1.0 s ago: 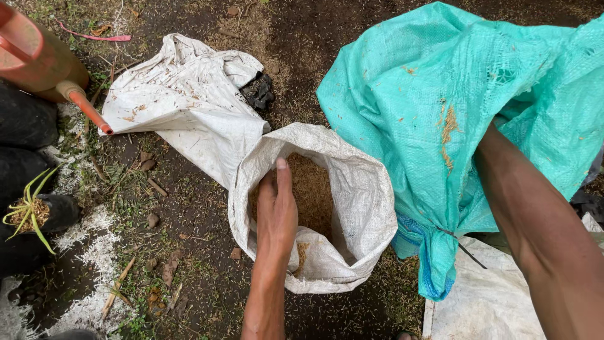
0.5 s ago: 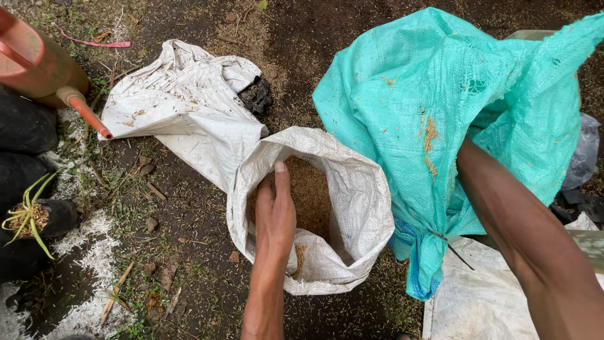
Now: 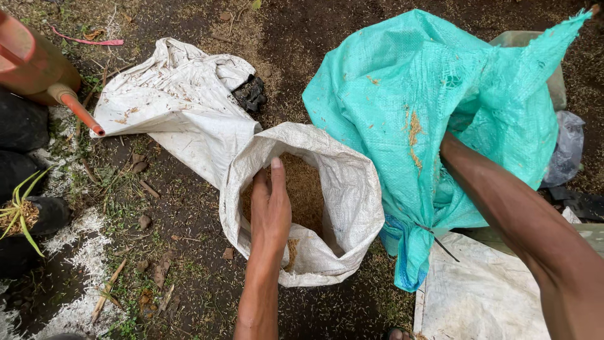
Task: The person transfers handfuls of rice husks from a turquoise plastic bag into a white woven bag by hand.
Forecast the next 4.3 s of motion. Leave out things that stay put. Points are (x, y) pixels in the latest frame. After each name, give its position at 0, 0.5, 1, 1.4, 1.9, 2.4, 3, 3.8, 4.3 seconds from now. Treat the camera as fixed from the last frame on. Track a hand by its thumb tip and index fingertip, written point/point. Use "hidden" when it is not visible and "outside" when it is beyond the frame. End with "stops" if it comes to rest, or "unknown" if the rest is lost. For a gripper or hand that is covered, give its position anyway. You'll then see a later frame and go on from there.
white woven bag with rolled rim: (302, 204) (300, 206) (294, 208) (292, 210) (301, 219) (300, 207) (306, 205) (313, 220) (312, 221)
handful of rice husks: hidden hidden (479, 127) (503, 115) (337, 171) hidden hidden hidden hidden
left hand: (276, 164)/(266, 166) (275, 168)/(261, 164) (282, 175)/(264, 162) (276, 176)/(260, 162) (268, 180)/(256, 173) (288, 186)/(264, 175) (304, 213)/(297, 213) (307, 168)/(300, 168) (303, 160)/(298, 159)
right hand: (396, 123)/(394, 97) (408, 131)/(406, 104) (461, 103)/(473, 95) (484, 127)/(507, 85) (320, 196)/(304, 151) (293, 178)/(298, 176) (319, 223)/(311, 217) (418, 143)/(419, 133) (411, 135)/(412, 121)

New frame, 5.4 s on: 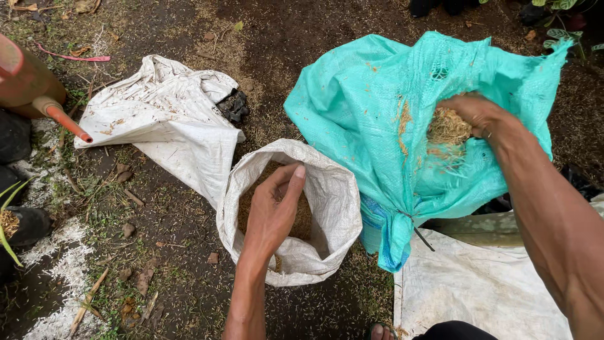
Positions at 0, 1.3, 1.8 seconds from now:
handful of rice husks: (449, 127) (293, 195) hidden
left hand: (301, 172)/(300, 169) (253, 161)/(268, 156) (254, 162)/(270, 161)
right hand: (435, 104)/(451, 101) (280, 199)/(274, 173) (340, 167)/(326, 167)

